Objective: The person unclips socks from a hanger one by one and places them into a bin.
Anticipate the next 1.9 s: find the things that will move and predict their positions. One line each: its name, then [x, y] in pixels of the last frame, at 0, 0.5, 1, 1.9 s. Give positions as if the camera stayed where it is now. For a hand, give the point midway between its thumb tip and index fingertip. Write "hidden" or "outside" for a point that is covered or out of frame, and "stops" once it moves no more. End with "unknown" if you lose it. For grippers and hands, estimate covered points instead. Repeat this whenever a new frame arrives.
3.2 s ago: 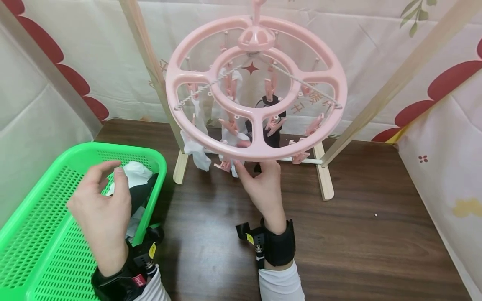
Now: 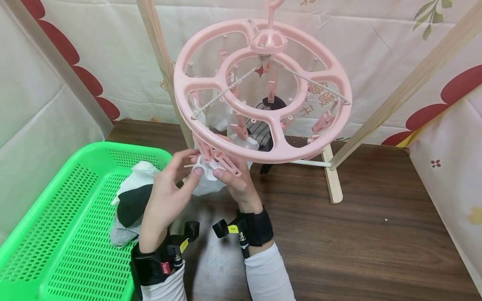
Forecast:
white sock: [207, 178] [208, 189] [215, 191] [219, 196]
left hand: [207, 161] [211, 179] [216, 182] [219, 183]

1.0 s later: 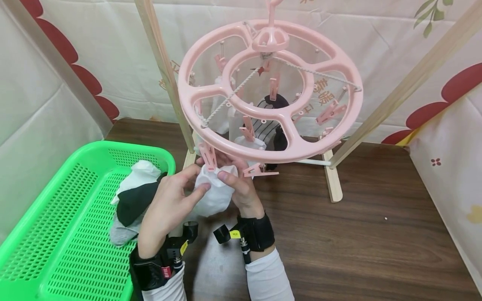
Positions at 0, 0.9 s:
right hand: [222, 159] [217, 151]

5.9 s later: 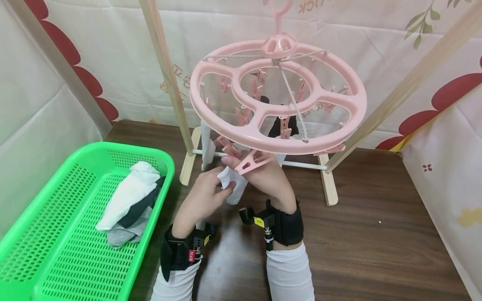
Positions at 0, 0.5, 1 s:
white sock: [233, 182] [233, 180] [214, 180]
left hand: [242, 182] [239, 181] [217, 172]
right hand: [230, 148] [232, 143] [249, 137]

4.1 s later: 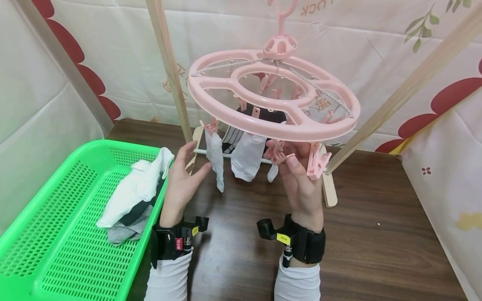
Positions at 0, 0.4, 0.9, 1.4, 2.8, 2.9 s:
white sock: [215, 157] [220, 159] [222, 163] [224, 167] [203, 165] [189, 163]
left hand: [211, 152] [222, 156] [227, 169] [231, 175] [208, 168] [199, 164]
right hand: [295, 143] [291, 144] [257, 152] [240, 137] [244, 129] [246, 129]

